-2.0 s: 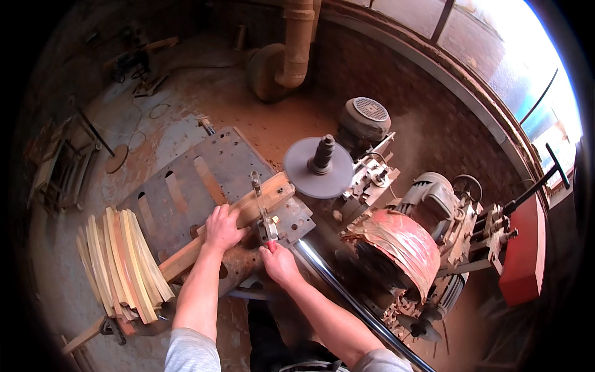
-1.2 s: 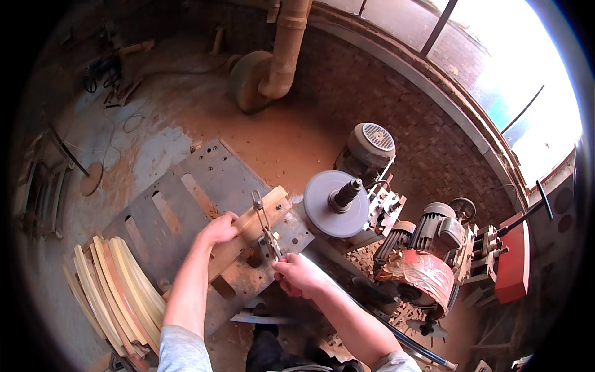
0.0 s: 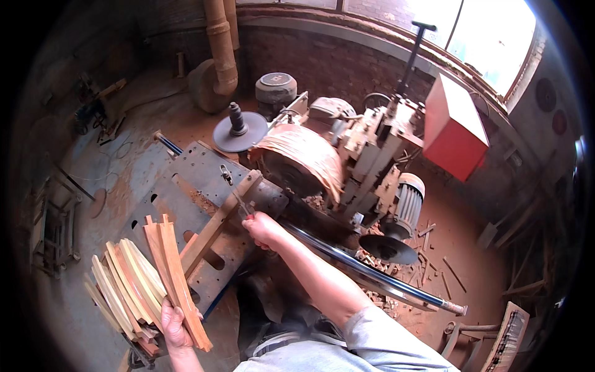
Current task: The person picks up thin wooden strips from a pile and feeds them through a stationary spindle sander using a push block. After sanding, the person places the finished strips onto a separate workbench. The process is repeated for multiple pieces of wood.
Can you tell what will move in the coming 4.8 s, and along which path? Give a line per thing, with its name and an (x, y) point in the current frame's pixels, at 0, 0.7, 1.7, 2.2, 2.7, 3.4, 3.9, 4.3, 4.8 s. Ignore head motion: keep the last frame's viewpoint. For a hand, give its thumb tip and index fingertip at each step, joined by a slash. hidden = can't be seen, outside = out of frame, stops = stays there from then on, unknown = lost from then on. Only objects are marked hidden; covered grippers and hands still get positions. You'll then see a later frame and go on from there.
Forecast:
sliding metal machine table with wooden fence: (200, 216) (281, 297) (367, 347) stops
red-handled toggle clamp: (242, 203) (373, 274) hidden hidden hidden (443, 320) (443, 320) (445, 315) (446, 314)
curved orange-brown wooden strip: (182, 282) (344, 356) (505, 307) (520, 339) (516, 347) hidden hidden hidden hidden
curved tan wooden strip: (167, 281) (325, 356) (497, 293) (492, 276) (489, 294) (482, 323) (403, 359) (412, 313) (412, 314)
left hand: (178, 309)/(178, 293) outside/(327, 363) (497, 317)/(495, 303) (490, 304)/(486, 297) (495, 296)/(489, 294) (492, 335)/(491, 327) outside (413, 323)/(408, 322) (410, 324)/(409, 318)
right hand: (242, 224)/(250, 228) (381, 295)/(383, 294) (510, 305)/(502, 303) (521, 336)/(519, 339) (523, 344)/(522, 346) (499, 337)/(495, 328) (479, 328)/(476, 311) (467, 342)/(463, 325) (461, 338)/(461, 321)

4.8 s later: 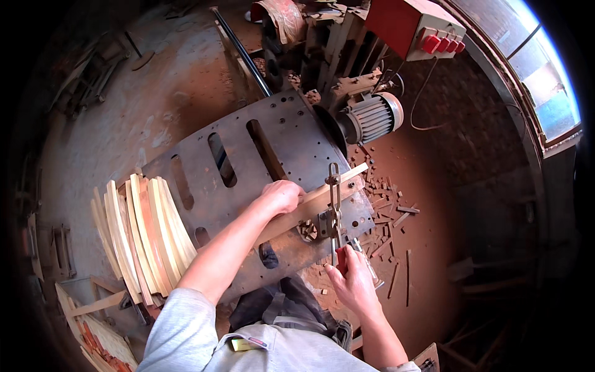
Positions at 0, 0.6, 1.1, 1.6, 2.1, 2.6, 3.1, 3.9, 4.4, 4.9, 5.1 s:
red-handled toggle clamp: (337, 219) (341, 204) (340, 206) (339, 222) (339, 222) (337, 213) (338, 216) (340, 219) (340, 219) (335, 214) (331, 213)
curved pale yellow wooden strip: hidden (165, 236) (167, 249) (215, 207) (233, 190) (294, 186) (301, 191) (308, 188) stops
left hand: (297, 200)/(303, 196) (182, 228)/(170, 224) (160, 238)/(165, 236) (203, 220)/(202, 195) (212, 214)/(206, 209) (273, 203)/(266, 197) (283, 198)/(287, 194) (293, 196)/(291, 192) (312, 219)/(305, 192) (308, 221)/(305, 193) (306, 222)/(303, 194)
right hand: (328, 268)/(345, 246) (332, 258)/(349, 232) (335, 261)/(355, 232) (245, 277)/(247, 274) (342, 235)/(361, 204) (320, 270)/(341, 244) (323, 270)/(341, 245) (365, 183)/(369, 174) (365, 171)/(371, 166) (326, 250)/(337, 244) (324, 247)/(326, 247)

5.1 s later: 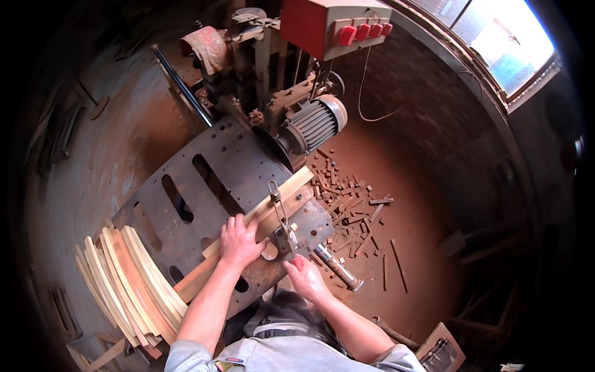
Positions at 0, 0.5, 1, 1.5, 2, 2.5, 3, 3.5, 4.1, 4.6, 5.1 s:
sliding metal machine table with wooden fence: (205, 219) (201, 216) (199, 211) (197, 211) (193, 213) (171, 197) (147, 163) (132, 146) (113, 133) (124, 146) (164, 181)
red-handled toggle clamp: (286, 229) (278, 224) (275, 220) (276, 212) (280, 206) (243, 181) (196, 154) (172, 134) (152, 121) (163, 129) (204, 162)
curved tan wooden strip: (263, 215) (256, 210) (250, 204) (248, 198) (247, 196) (219, 173) (181, 150) (162, 133) (156, 122) (126, 129) (130, 229)
curved pale yellow wooden strip: (258, 209) (253, 205) (246, 202) (245, 197) (243, 196) (213, 171) (175, 145) (155, 129) (150, 119) (120, 126) (119, 231)
left hand: (266, 242)/(257, 216) (259, 236)/(251, 211) (256, 230)/(248, 207) (255, 224)/(246, 206) (256, 217)/(247, 201) (224, 194)/(213, 177) (186, 167)/(176, 154) (164, 148)/(156, 134) (148, 125)/(149, 121) (122, 131)/(120, 127) (129, 252)/(123, 232)
right hand: (286, 263)/(291, 261) (279, 257)/(284, 257) (276, 250)/(280, 249) (276, 242)/(277, 241) (281, 233)/(283, 234) (248, 208)/(256, 214) (198, 179)/(205, 183) (172, 155)/(182, 160) (156, 142)/(162, 143) (166, 149)/(171, 152) (207, 185)/(213, 189)

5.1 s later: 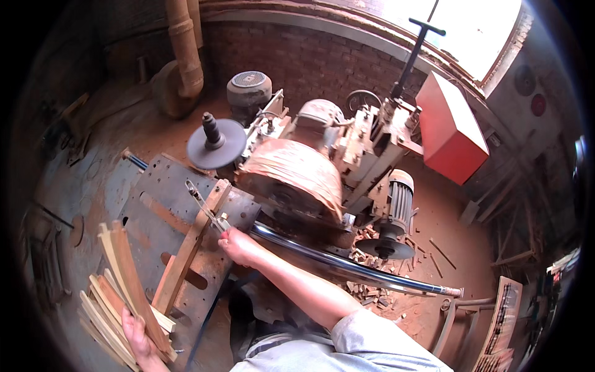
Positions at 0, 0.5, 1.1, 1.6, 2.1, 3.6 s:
sliding metal machine table with wooden fence: (172, 240) (242, 293) (333, 338) (388, 340) (460, 328) hidden
red-handled toggle clamp: (212, 216) (300, 258) (376, 283) (410, 297) hidden hidden
curved tan wooden strip: (139, 293) (238, 352) outside (399, 363) (465, 314) hidden
curved pale yellow wooden strip: (126, 294) (221, 355) outside (392, 371) (453, 319) (497, 278)
left hand: (140, 316)/(132, 295) outside/(231, 365) outside outside (457, 331)/(450, 323) (490, 306)/(481, 300)
right hand: (220, 239)/(226, 243) (310, 282)/(313, 278) (388, 303)/(386, 298) (420, 315)/(415, 308) (468, 326)/(458, 317) (512, 298)/(509, 295)

